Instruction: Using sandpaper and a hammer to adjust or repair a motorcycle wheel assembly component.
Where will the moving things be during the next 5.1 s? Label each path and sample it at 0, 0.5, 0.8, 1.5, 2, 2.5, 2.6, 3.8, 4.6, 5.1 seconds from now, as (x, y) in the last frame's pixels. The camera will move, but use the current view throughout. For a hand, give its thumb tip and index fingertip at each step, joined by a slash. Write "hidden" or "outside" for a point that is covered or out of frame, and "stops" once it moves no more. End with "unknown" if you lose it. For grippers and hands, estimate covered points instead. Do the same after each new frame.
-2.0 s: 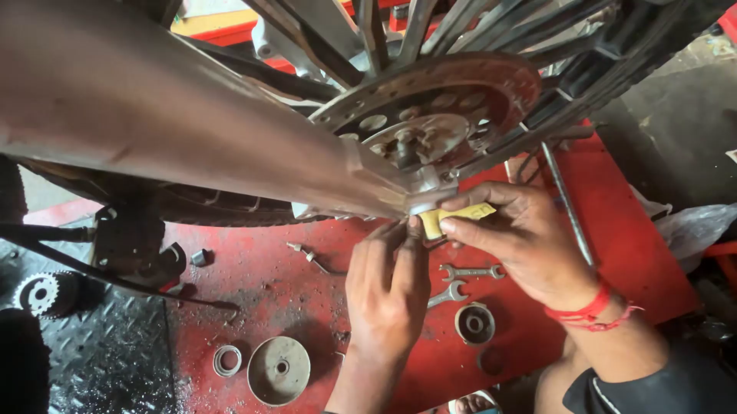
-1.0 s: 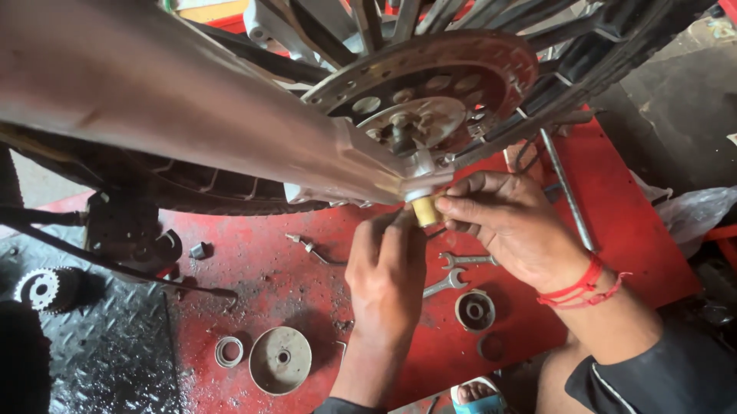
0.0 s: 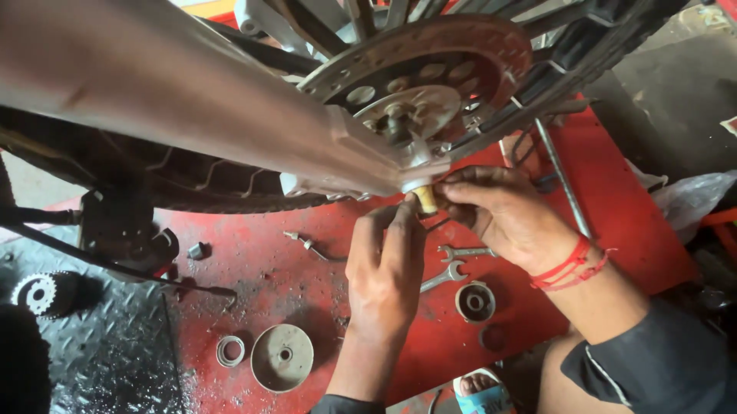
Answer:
yellow-backed sandpaper strip: (425, 199) (425, 199) (427, 197) (421, 196) (423, 200) (445, 230) (440, 217) (415, 196) stops
left hand: (417, 221)/(411, 197) (414, 225)/(406, 196) (419, 219)/(412, 196) (419, 219)/(412, 200) (410, 220)/(409, 210) (412, 252)/(403, 237) (403, 234)/(395, 223) (403, 208)/(390, 190) (414, 209)/(404, 192) (404, 212)/(400, 192)
right hand: (458, 188)/(447, 181) (461, 186)/(452, 180) (460, 187)/(450, 179) (448, 185)/(441, 181) (451, 187)/(443, 180) (482, 217)/(474, 209) (475, 206)/(463, 195) (450, 187)/(437, 177) (438, 193)/(431, 181) (440, 194)/(430, 188)

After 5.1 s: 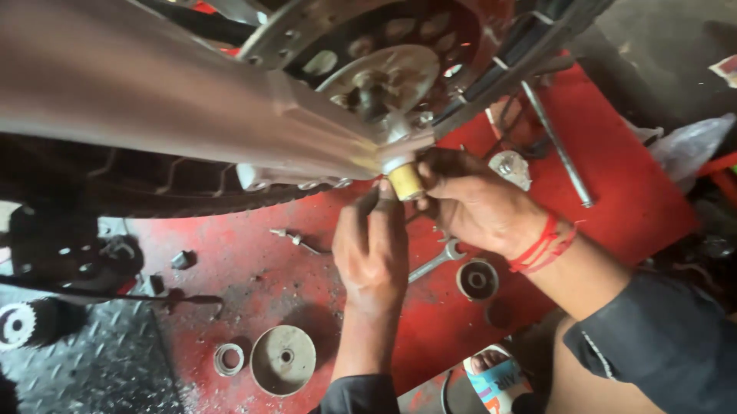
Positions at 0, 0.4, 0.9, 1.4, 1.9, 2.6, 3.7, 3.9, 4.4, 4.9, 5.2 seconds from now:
yellow-backed sandpaper strip: (404, 182) (408, 184) (406, 185) (395, 179) (393, 176) (408, 173) (390, 177) (415, 170) (427, 165) (410, 167) (401, 165)
left hand: (389, 200)/(382, 178) (399, 192)/(394, 183) (397, 197)/(393, 186) (406, 194)/(392, 197) (427, 186)/(407, 191) (419, 188)/(403, 196) (435, 191)/(421, 203) (405, 195)/(389, 198) (405, 198)/(389, 201) (380, 204)/(360, 187) (371, 205)/(363, 190)
right hand: (426, 176)/(414, 171) (410, 190)/(395, 175) (414, 185)/(403, 176) (418, 163)/(427, 158) (396, 172)/(403, 160) (425, 157)/(438, 154) (371, 170)/(390, 169) (442, 142)/(469, 118) (470, 133)/(481, 118) (451, 134)/(476, 134) (446, 139)/(468, 135)

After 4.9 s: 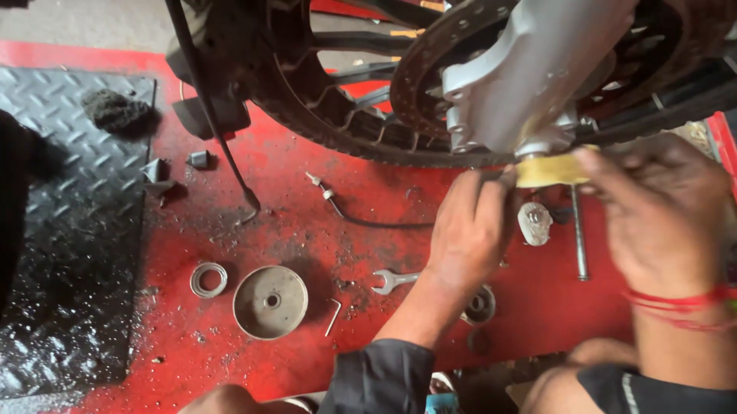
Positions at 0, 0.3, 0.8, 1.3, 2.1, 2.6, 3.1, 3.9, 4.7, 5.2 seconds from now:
yellow-backed sandpaper strip: (553, 170) (530, 168) (497, 173) (502, 171) (510, 174) (536, 168) (511, 178) (484, 178) (491, 183) (504, 177)
left hand: (510, 190)/(506, 167) (496, 189)/(502, 172) (501, 201)/(516, 175) (511, 190)/(527, 165) (508, 175)/(539, 151) (472, 186)/(481, 170) (448, 193)/(463, 165) (495, 195)/(488, 170) (466, 154)/(458, 152) (464, 151)/(464, 157)
right hand: (594, 159)/(621, 166) (568, 165)/(588, 169) (482, 188)/(473, 176) (488, 181)/(484, 170) (511, 182)/(514, 190) (595, 146)/(595, 127) (561, 180)/(545, 159) (502, 209)/(509, 181) (501, 197)/(495, 183) (513, 184)/(514, 181)

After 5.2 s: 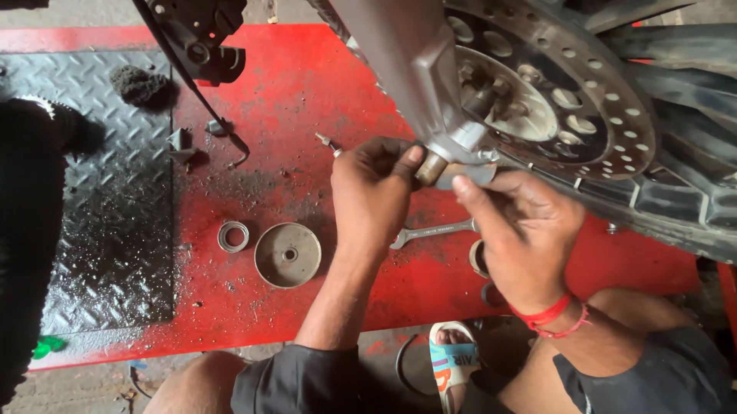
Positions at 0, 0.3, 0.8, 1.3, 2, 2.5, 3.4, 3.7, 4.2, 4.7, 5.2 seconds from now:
yellow-backed sandpaper strip: (458, 176) (452, 182) (399, 180) (430, 188) (445, 190) (448, 166) (458, 170) (452, 176) (454, 175) (461, 172) (462, 167)
left hand: (416, 146)/(422, 150) (419, 153)/(419, 151) (364, 150)/(367, 143) (401, 157)/(404, 148) (419, 154)/(417, 156) (423, 158)/(430, 147) (434, 178)/(436, 158) (421, 188)/(425, 159) (433, 192)/(421, 170) (433, 197)/(421, 171) (442, 186)/(421, 159)
right hand: (463, 186)/(466, 183) (467, 193)/(476, 179) (448, 217)/(428, 183) (442, 182)/(434, 169) (456, 189)/(453, 173) (456, 177)/(445, 176) (472, 178)/(463, 172) (472, 184)/(465, 173) (476, 189)/(467, 181) (488, 181)/(475, 173) (484, 180)/(473, 176)

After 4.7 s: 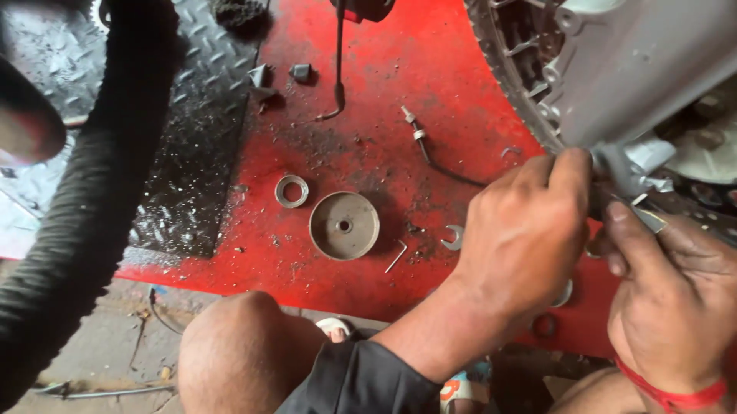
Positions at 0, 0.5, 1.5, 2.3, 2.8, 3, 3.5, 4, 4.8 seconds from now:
yellow-backed sandpaper strip: (603, 201) (609, 196) (599, 196) (582, 192) (585, 190) (579, 186) (583, 200) (591, 197) (585, 188)
left hand: (565, 219)/(567, 188) (582, 211)/(570, 174) (579, 214)/(572, 174) (567, 146)/(567, 142) (564, 154)/(572, 146) (569, 160)/(582, 144) (548, 178)/(565, 160) (550, 165)/(566, 150) (566, 176)/(604, 158)
right hand: (622, 218)/(611, 206) (620, 216)/(611, 209) (613, 213)/(603, 210) (595, 205)/(587, 185) (615, 192)/(602, 183) (593, 193)/(586, 188) (603, 209)/(597, 197) (604, 198)/(593, 209) (576, 208)/(567, 219)

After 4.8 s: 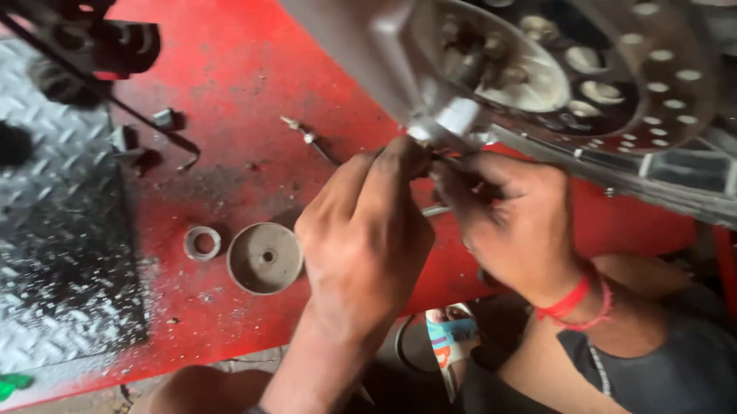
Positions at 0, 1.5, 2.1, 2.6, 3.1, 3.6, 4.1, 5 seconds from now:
yellow-backed sandpaper strip: (433, 163) (426, 164) (439, 161) (397, 220) (417, 241) (433, 257) (445, 271) (434, 172)
left hand: (392, 168)/(413, 139) (398, 151)/(400, 148) (396, 143)/(400, 142) (350, 179)/(352, 184) unknown
right hand: (446, 178)/(444, 191) (438, 163)/(418, 155) (471, 171)/(450, 159) (432, 229)/(415, 219) unknown

